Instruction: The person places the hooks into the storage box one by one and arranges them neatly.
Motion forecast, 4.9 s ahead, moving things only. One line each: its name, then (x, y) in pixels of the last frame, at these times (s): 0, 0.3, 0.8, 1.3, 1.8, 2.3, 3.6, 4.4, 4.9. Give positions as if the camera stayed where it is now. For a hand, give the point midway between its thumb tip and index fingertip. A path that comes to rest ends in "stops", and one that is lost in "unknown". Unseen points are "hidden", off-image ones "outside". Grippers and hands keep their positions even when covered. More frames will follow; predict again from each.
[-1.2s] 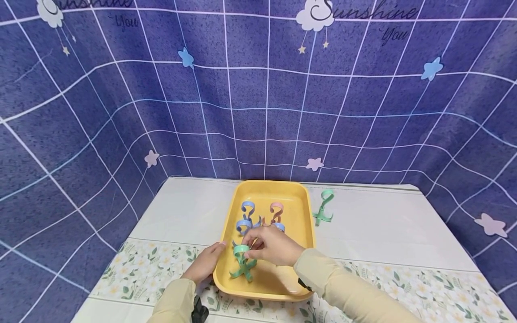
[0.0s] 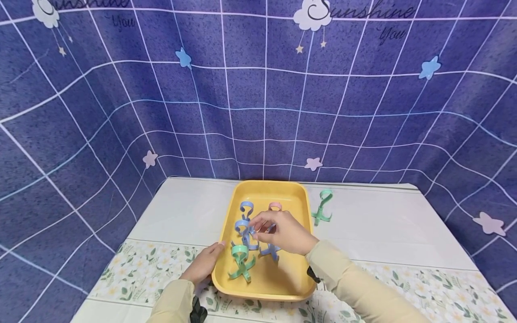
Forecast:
right hand: (245, 233) (251, 225) (262, 218) (279, 212) (297, 208) (315, 202) (321, 191) stops

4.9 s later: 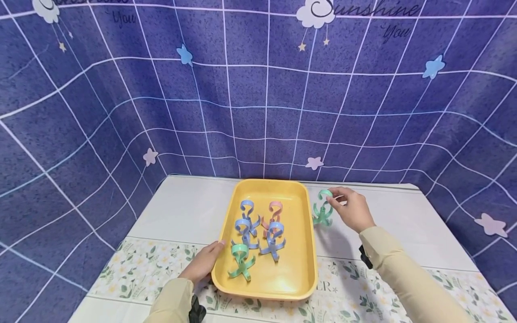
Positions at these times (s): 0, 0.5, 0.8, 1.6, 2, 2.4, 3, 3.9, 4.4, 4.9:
green plastic multi-prong hook: (323, 208) (325, 208) (325, 207) (305, 234) (291, 247) (286, 255) (276, 259) (272, 263) stops
right hand: (323, 194) (326, 192) (327, 191) (312, 213) (299, 227) (286, 236) (271, 243) (268, 251) (267, 255) (268, 256)

